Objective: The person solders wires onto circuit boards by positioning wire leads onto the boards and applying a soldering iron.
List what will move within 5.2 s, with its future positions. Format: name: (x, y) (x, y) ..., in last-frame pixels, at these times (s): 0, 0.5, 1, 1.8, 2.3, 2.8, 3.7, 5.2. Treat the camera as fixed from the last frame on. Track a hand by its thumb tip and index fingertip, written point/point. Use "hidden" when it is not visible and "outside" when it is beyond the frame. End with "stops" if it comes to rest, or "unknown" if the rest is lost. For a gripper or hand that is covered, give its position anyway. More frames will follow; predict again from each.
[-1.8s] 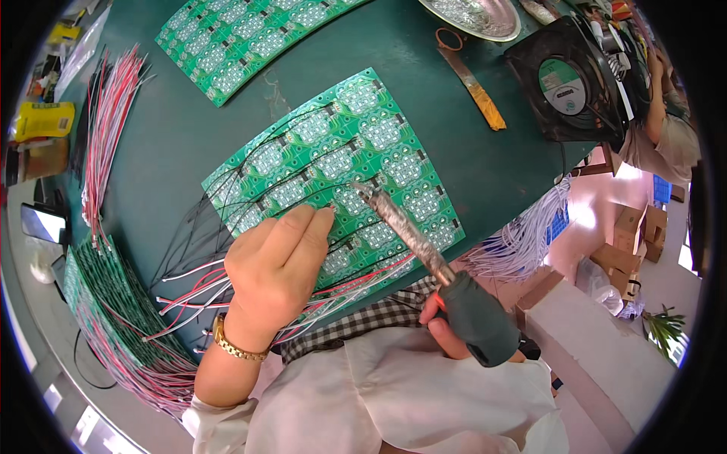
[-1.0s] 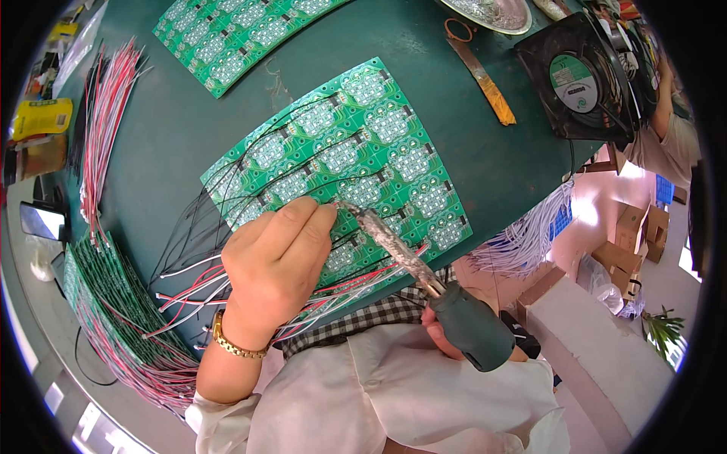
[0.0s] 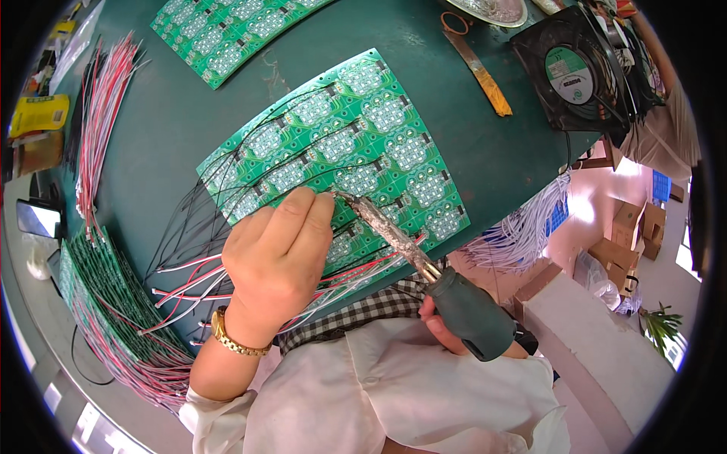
soldering gun with dark green body: (444, 284) (447, 287) (457, 288) (447, 286) (438, 290) (446, 291) (501, 229) (452, 277)
left hand: (317, 219)/(323, 200) (317, 219)/(321, 201) (317, 223)/(322, 199) (314, 231)/(322, 200) (315, 232)/(323, 204) (314, 231)/(326, 201) (313, 229)/(329, 197) (307, 231)/(327, 202)
right hand: (417, 321)/(427, 302) (417, 322)/(425, 305) (422, 319)/(430, 303) (424, 322)/(430, 314) (428, 319)/(428, 312) (428, 304)/(430, 309) (469, 273)/(477, 246) (435, 317)/(434, 311)

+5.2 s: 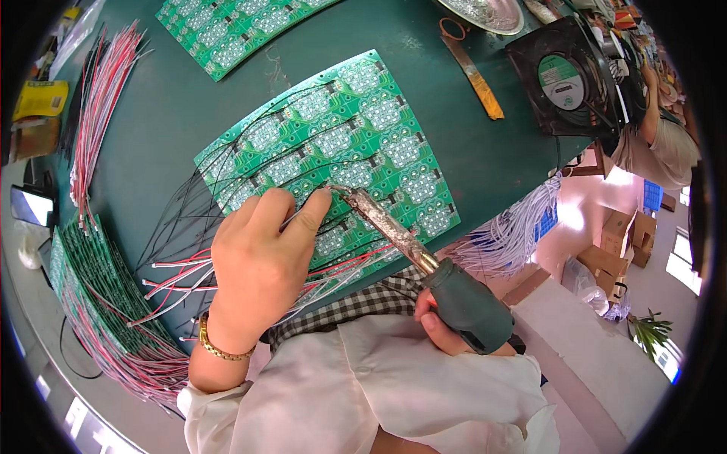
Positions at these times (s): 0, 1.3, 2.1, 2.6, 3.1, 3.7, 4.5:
soldering gun with dark green body: (441, 276) (444, 281) (460, 282) (450, 274) (485, 248) (485, 240) (509, 218)
red and white wire pair: (206, 261) (207, 263) (207, 264) (206, 264) (217, 244) stops
left hand: (301, 225)/(321, 197) (304, 227)/(322, 198) (303, 229)/(322, 196) (303, 227)/(323, 192) (254, 218)/(264, 189) (89, 200)/(87, 205) (169, 331)/(173, 317)
right hand: (424, 314)/(423, 309) (419, 314)/(417, 306) (421, 314)/(425, 304) (424, 310)/(423, 305) (449, 297)/(460, 262) (451, 292)/(463, 259) (445, 281)/(463, 236)

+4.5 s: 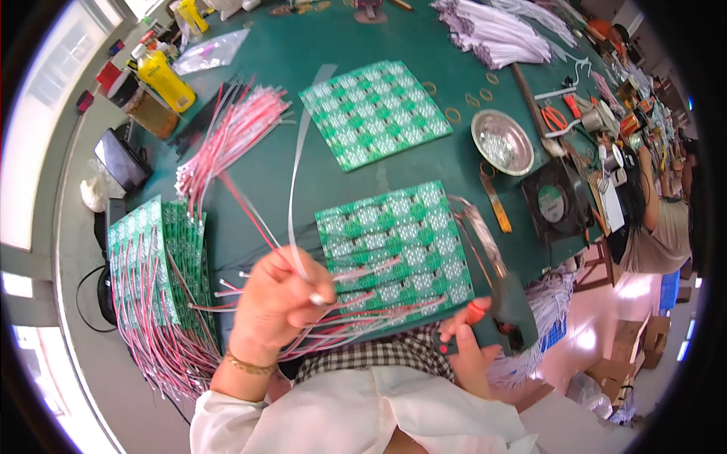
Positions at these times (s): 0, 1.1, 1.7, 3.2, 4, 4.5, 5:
soldering gun with dark green body: (505, 287) (514, 317) (504, 327) (473, 369) (454, 370) (459, 375) (466, 377)
red and white wire pair: (286, 241) (360, 291) (369, 313) (365, 297) (366, 297) stops
left hand: (306, 283)/(306, 280) (315, 270)/(330, 275) (294, 264)/(308, 261) (387, 285)/(383, 285) stops
right hand: (460, 327)/(476, 300) (448, 340)/(480, 325) (455, 348)/(482, 334) (442, 386)/(445, 370) (439, 374)/(440, 376) (432, 396)/(442, 376) (434, 401)/(444, 385)

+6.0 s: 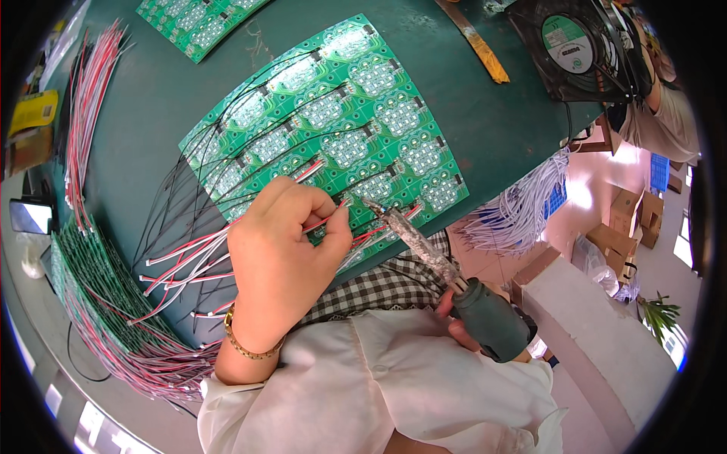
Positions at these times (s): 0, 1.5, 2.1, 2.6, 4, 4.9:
soldering gun with dark green body: (469, 294) (523, 241) (528, 225) (566, 240) (504, 234) (491, 251)
red and white wire pair: (311, 227) (243, 241) stops
red and white wire pair: hidden hidden (63, 192) (191, 196) (274, 231) hidden
left hand: (331, 211)/(321, 216) (93, 203)/(81, 202) (70, 222)/(70, 208) (336, 293)/(360, 276) (317, 282)/(331, 266) (125, 420)/(138, 425)
right hand: (438, 336)/(444, 304) (493, 293)/(495, 249) (503, 276)/(505, 232) (500, 292)/(503, 239) (408, 276)/(432, 257) (428, 285)/(453, 257)

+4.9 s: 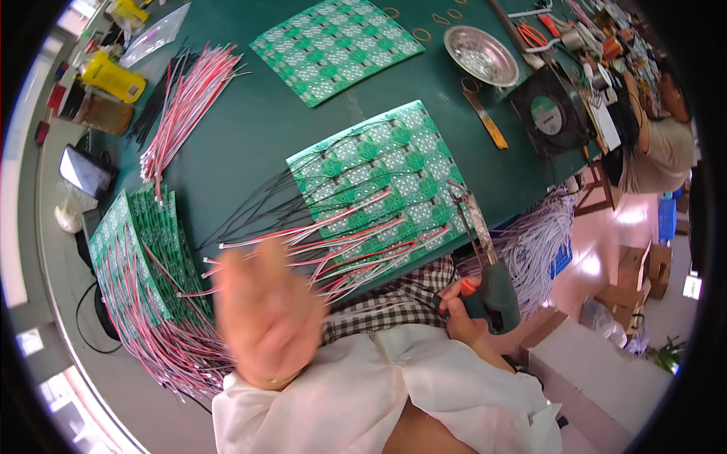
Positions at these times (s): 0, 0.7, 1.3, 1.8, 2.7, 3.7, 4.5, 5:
soldering gun with dark green body: (495, 271) (495, 256) (503, 245) (486, 290) (481, 290) (486, 278) (482, 276) (496, 267)
left hand: (216, 319)/(225, 329) (374, 195)/(372, 191) (406, 187)/(404, 183) (404, 186)/(400, 183) (400, 186)/(399, 183) stops
right hand: (447, 301)/(467, 278) (454, 289)/(468, 265) (466, 277)/(476, 251) (457, 313)/(463, 301) (454, 322)/(459, 303) (462, 314)/(463, 291) (460, 306)/(468, 281) (473, 314)/(476, 287)

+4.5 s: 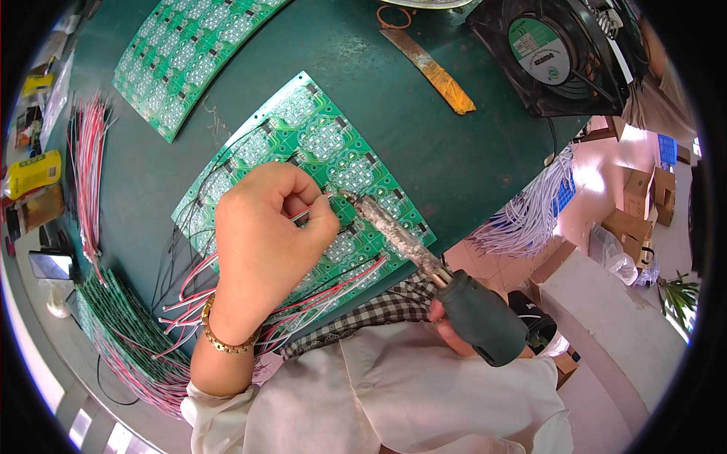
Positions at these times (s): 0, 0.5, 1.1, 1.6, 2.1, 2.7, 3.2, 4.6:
soldering gun with dark green body: (454, 287) (476, 268) (482, 253) (480, 250) (467, 253) (486, 234) (475, 232) (522, 269)
red and white wire pair: (299, 216) (300, 215) (312, 214) (315, 217) (307, 221) (311, 217) (248, 270) hidden
left hand: (312, 203)/(305, 205) (311, 202)/(305, 203) (317, 200)/(311, 205) (319, 198)/(316, 205) (314, 200)/(310, 205) (318, 198)/(315, 201) (99, 244)/(89, 243) (233, 318)/(266, 302)
right hand: (427, 325)/(435, 297) (446, 330)/(449, 297) (477, 334)/(463, 297) (487, 319)/(467, 297) (465, 320)/(459, 265) (485, 312)/(460, 264) (470, 300)/(454, 257) (436, 321)/(463, 277)

